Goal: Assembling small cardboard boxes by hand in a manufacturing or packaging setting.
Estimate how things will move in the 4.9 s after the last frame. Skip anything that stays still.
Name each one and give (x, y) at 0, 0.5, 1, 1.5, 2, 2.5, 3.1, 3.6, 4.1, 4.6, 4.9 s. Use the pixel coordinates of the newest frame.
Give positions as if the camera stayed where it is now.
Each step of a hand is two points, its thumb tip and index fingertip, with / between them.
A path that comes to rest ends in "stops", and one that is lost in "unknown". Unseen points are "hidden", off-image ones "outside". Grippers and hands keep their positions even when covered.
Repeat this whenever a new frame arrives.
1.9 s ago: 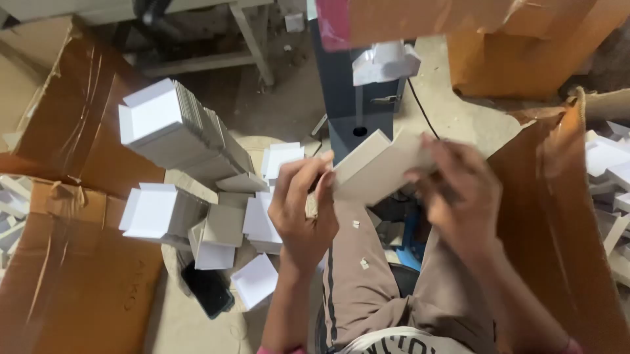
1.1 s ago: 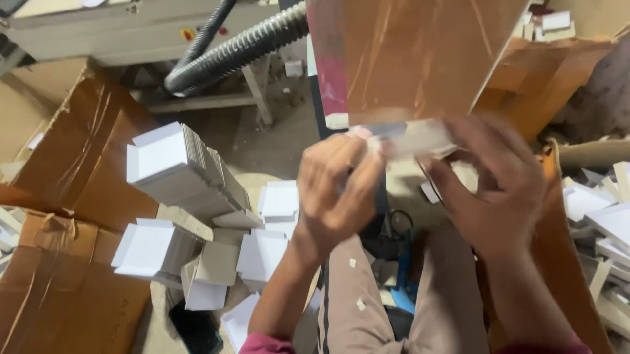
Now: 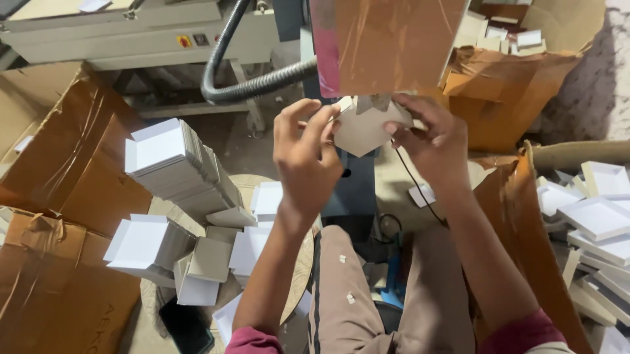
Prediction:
small white-lined cardboard box: (366, 126) (370, 124) (395, 150) (406, 201) (607, 202) hidden hidden hidden hidden hidden hidden
small white-lined cardboard box: (252, 251) (252, 251) (252, 251) (252, 251) (252, 251) (264, 245) (416, 147) (399, 129) (389, 131) (386, 124) (386, 121)
left hand: (329, 123)/(335, 107) (338, 121)/(342, 97) (366, 199)/(324, 117) (381, 264)/(350, 155) (316, 220)/(296, 210) (280, 244)/(278, 244) (377, 152)/(366, 134) (363, 127)/(361, 118) (354, 130)/(356, 119) (350, 126)/(353, 115) (363, 126)/(368, 122)
right hand: (388, 126)/(394, 99) (393, 126)/(398, 101) (409, 182)/(408, 181) (426, 245)/(436, 227) (513, 264)/(534, 204) (493, 207)/(519, 183) (422, 162)/(438, 125) (422, 133)/(423, 123) (414, 136)/(417, 127) (416, 131)/(417, 117) (410, 134)/(416, 113)

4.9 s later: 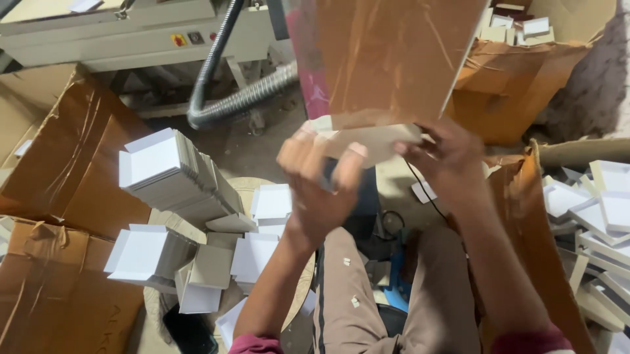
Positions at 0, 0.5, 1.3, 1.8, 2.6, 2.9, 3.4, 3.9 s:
small white-lined cardboard box: (369, 144) (358, 145) (438, 299) (600, 183) stops
small white-lined cardboard box: (254, 257) (254, 257) (254, 257) (267, 242) (383, 239) (387, 167) (398, 163) (377, 150)
left hand: (345, 150)/(348, 148) (325, 142)/(328, 125) (387, 344)/(347, 230) (284, 252)/(282, 251) (337, 234)/(336, 230) (351, 155)/(348, 136) (361, 160)/(366, 155) (339, 149)/(341, 136)
right hand: (399, 152)/(405, 129) (396, 137)/(395, 119) outside/(483, 248) (555, 225)/(597, 217) (405, 247)/(408, 207) (411, 162)/(420, 136) (412, 170)/(414, 143) (405, 150)/(410, 132)

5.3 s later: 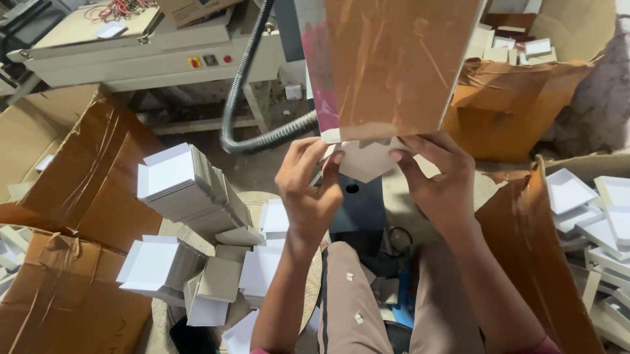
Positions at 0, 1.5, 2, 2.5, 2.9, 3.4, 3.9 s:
small white-lined cardboard box: (260, 271) (268, 266) (374, 247) (392, 178) (412, 170) (391, 167) (383, 165)
left hand: (335, 157)/(332, 139) (284, 275)/(282, 275) (329, 257)/(331, 248) (351, 167)/(353, 157) (365, 174)/(374, 163) (367, 174)/(370, 160) (344, 166)/(348, 144)

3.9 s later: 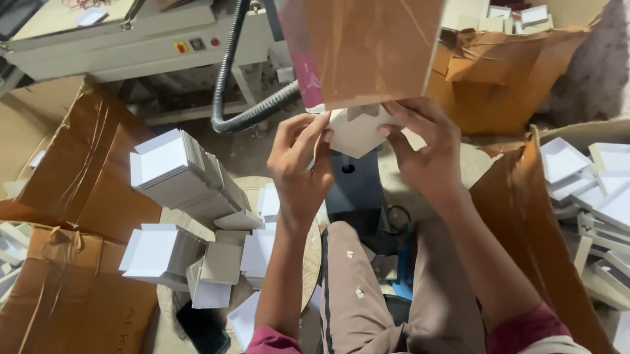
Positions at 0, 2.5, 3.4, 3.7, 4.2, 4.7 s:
small white-lined cardboard box: (258, 253) (262, 246) (374, 145) (377, 142) (362, 158) (366, 142)
left hand: (325, 136)/(327, 113) (275, 253)/(275, 253) (336, 143)/(339, 124) (348, 150)/(359, 137) (338, 165)/(336, 147) (333, 138)/(328, 127)

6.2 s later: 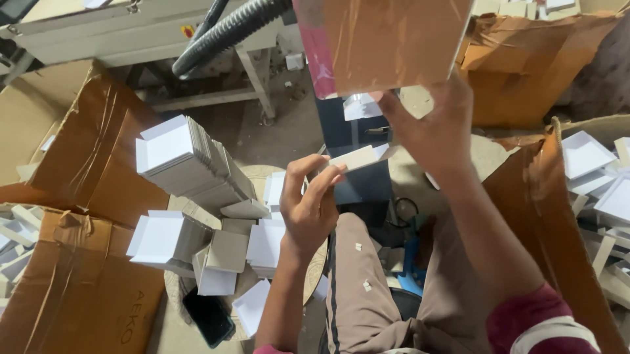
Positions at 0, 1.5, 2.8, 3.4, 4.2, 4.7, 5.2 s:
small white-lined cardboard box: (356, 160) (369, 156) (388, 116) (378, 120) (423, 234) (484, 222) (546, 210)
small white-lined cardboard box: (266, 244) (266, 244) (266, 244) (266, 244) (266, 244) (266, 244) (273, 228)
left hand: (332, 173)/(339, 164) (333, 166)/(337, 153) (359, 125)/(360, 114) (354, 126)/(331, 96) (377, 290)/(364, 195) (357, 251)/(341, 203) (288, 239)/(287, 236)
right hand: (374, 94)/(387, 71) (395, 100)/(400, 87) (421, 122)/(440, 86) (417, 128)/(424, 93) (447, 275)/(454, 189) unknown

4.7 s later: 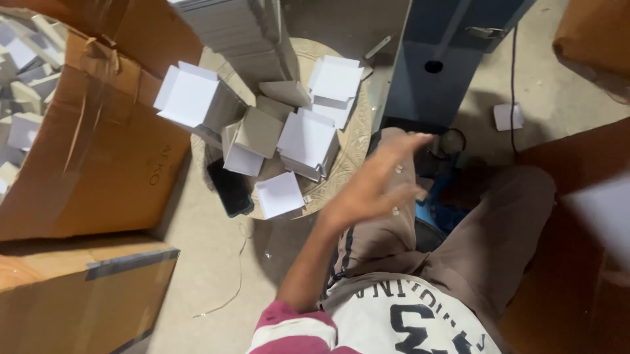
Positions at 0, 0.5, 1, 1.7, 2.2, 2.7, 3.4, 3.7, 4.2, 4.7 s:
small white-lined cardboard box: (621, 220) outside outside stops
small white-lined cardboard box: (306, 138) (316, 137) outside outside (627, 22) (484, 78) (472, 74) outside (601, 7) outside
left hand: (418, 195)/(420, 135) (329, 153)/(328, 150) (526, 70)/(546, 36) (575, 27)/outside (506, 44)/outside (413, 107)/(442, 89) (402, 96)/(422, 72) outside (505, 0)/outside (541, 7)/outside

